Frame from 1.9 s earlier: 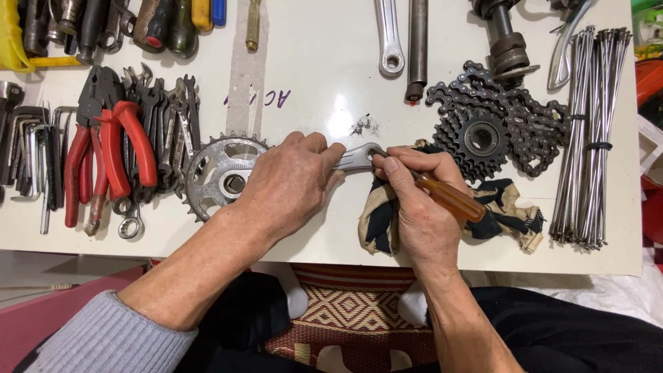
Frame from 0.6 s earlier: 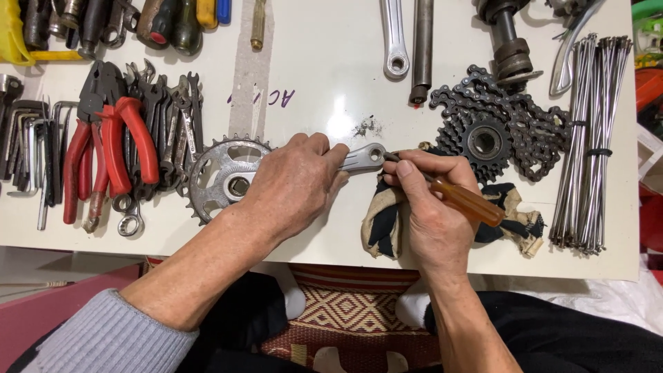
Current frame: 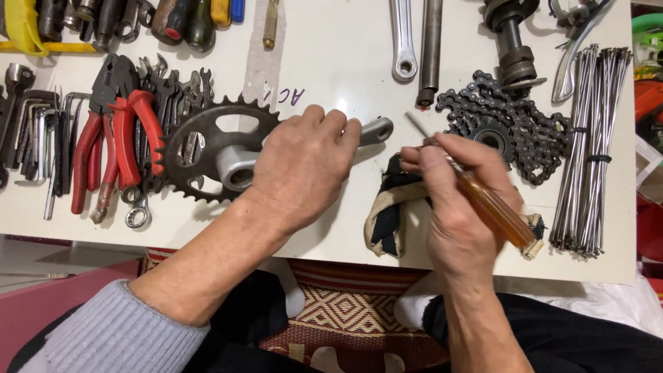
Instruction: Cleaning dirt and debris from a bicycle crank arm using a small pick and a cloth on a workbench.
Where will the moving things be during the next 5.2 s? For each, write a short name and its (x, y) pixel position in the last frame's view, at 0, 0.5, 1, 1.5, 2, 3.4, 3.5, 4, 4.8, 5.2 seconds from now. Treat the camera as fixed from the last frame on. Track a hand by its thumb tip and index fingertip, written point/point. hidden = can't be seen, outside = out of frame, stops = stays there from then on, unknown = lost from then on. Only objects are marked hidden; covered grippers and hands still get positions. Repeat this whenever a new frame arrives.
silver crank arm with chainring: (259, 157) (261, 163) (272, 213) (291, 215) (290, 239) (290, 231) stops
small screwdriver pick with amber handle: (474, 190) (465, 180) (471, 183) (468, 184) (430, 195) (411, 191) stops
left hand: (337, 141)/(345, 126) (360, 142)/(337, 138) (349, 158)/(347, 160) (331, 146)/(342, 171) (327, 168)/(330, 190) (335, 172)/(328, 205) stops
right hand: (428, 152)/(436, 136) (422, 149)/(422, 151) (427, 158)/(427, 158) (421, 162)/(423, 156) (386, 175)/(388, 165) (372, 173)/(375, 166) stops

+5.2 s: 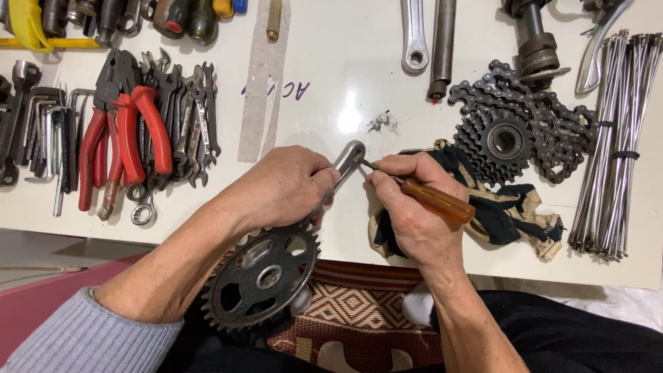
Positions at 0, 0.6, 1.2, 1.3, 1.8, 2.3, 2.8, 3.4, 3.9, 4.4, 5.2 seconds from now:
small screwdriver pick with amber handle: (418, 191) (420, 188) (417, 188) (414, 188) (418, 186) (418, 187) (418, 184) (412, 185) (407, 185) (413, 180) (423, 163)
right hand: (378, 173)/(378, 166) (378, 170)/(377, 165) (376, 170)/(376, 165) (374, 170)/(375, 168) (374, 169)/(376, 166) (374, 168)/(376, 166) (373, 166)/(375, 162) (372, 165)/(374, 167) (373, 164)/(377, 162) (373, 156)/(379, 154) (366, 141)/(377, 152)

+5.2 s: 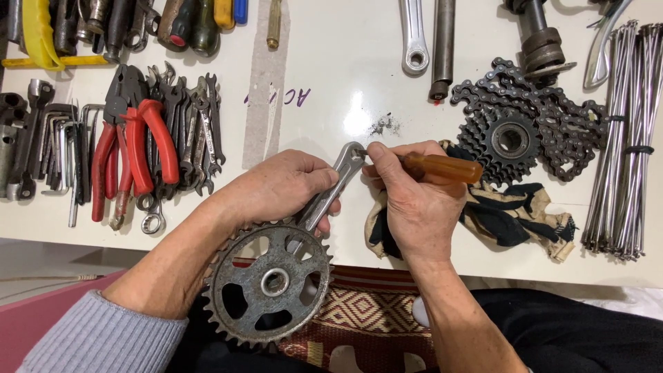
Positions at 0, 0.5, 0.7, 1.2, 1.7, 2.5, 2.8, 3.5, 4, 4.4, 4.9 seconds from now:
small screwdriver pick with amber handle: (423, 165) (420, 173) (419, 177) (417, 185) (417, 182) (420, 180) (418, 179) (415, 187) (417, 186) stops
right hand: (365, 145)/(377, 155) (365, 152)/(376, 155) (367, 155)/(377, 153) (369, 165)/(380, 158) (372, 162)/(381, 155) (374, 159)/(384, 154) (369, 159)/(377, 155) (368, 166)/(377, 158) stops

